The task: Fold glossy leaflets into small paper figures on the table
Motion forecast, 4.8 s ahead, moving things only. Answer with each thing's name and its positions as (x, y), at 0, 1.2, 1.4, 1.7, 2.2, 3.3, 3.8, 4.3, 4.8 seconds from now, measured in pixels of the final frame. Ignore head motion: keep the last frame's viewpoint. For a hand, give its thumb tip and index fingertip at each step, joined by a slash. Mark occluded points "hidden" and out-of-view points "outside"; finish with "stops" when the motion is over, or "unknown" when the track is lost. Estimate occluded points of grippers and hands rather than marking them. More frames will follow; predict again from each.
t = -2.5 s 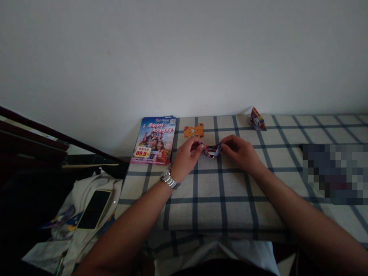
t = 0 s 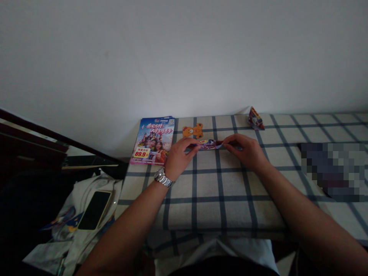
folded glossy paper boat with pink lettering: (208, 145) (211, 147) (210, 145) (211, 145) (211, 146) (211, 146) (211, 148) (211, 152) (211, 154)
left hand: (199, 147)/(200, 145) (203, 149)/(205, 149) (205, 150)/(206, 148) (204, 149)/(205, 147) (204, 150)/(205, 149) (208, 155)/(205, 148) (209, 154)/(205, 147) (209, 152)/(208, 148) (209, 152)/(208, 151)
right hand: (224, 146)/(224, 145) (217, 156)/(216, 141) (218, 155)/(216, 141) (217, 154)/(216, 141) (218, 154)/(217, 141) (217, 153)/(219, 141) (214, 154)/(219, 146) (214, 152)/(215, 148) (215, 152)/(215, 151)

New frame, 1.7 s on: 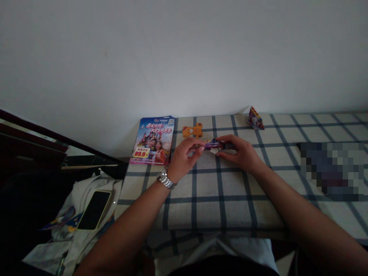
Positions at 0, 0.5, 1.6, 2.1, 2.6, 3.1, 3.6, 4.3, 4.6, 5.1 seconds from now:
folded glossy paper boat with pink lettering: (210, 145) (211, 146) (211, 145) (211, 148) (211, 152) (211, 154) (210, 154) (208, 152) (209, 152) (211, 150)
left hand: (203, 149)/(205, 146) (203, 150)/(205, 149) (208, 155)/(204, 148) (209, 153)/(205, 147) (209, 152)/(208, 148) (209, 152)/(208, 151) (208, 151)/(206, 152) (207, 148)/(204, 151) (207, 146)/(205, 153) (209, 152)/(207, 147)
right hand: (217, 154)/(216, 141) (218, 153)/(216, 140) (217, 153)/(219, 141) (214, 154)/(219, 146) (214, 151)/(215, 148) (214, 152)/(215, 150) (213, 153)/(214, 150) (214, 158)/(209, 154) (215, 157)/(209, 156) (216, 153)/(217, 153)

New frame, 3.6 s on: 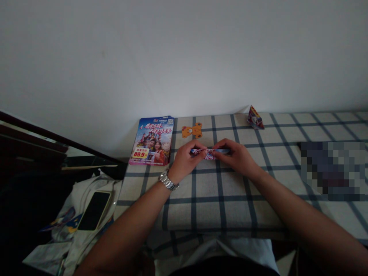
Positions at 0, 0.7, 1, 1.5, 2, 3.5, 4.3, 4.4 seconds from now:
right hand: (213, 153)/(214, 150) (214, 158)/(208, 154) (214, 157)/(209, 156) (216, 153)/(216, 153) (216, 153)/(216, 154) (215, 153)/(216, 154) (217, 151)/(215, 146) (217, 151)/(216, 148)

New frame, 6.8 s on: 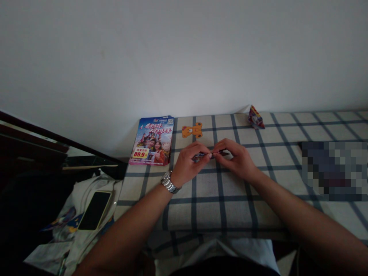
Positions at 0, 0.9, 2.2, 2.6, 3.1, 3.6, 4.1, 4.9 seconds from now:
left hand: (211, 155)/(211, 158) (208, 150)/(207, 151) stops

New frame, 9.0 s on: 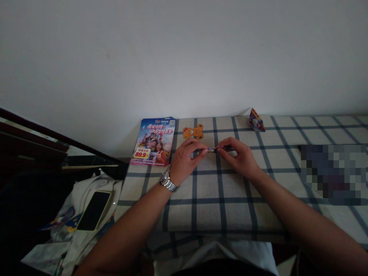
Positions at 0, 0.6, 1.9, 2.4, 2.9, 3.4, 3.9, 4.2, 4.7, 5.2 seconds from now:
folded glossy paper boat with pink lettering: (212, 150) (211, 151) (211, 152) (211, 150) (209, 147) (209, 143) (209, 142) (211, 143) (213, 146) (213, 147)
left hand: (207, 150)/(208, 150) (206, 151)/(206, 152) (209, 152)/(209, 151) (209, 152)/(208, 150) (208, 152)/(208, 145) (205, 149)/(206, 143) (205, 149)/(208, 138) (209, 153)/(213, 142) (212, 158)/(214, 147) (214, 157)/(213, 149)
right hand: (219, 150)/(219, 150) (218, 152)/(217, 151) (218, 152)/(217, 152) (218, 152)/(215, 149) (220, 146)/(219, 139) (220, 145)/(223, 132) (220, 147)/(221, 144) stops

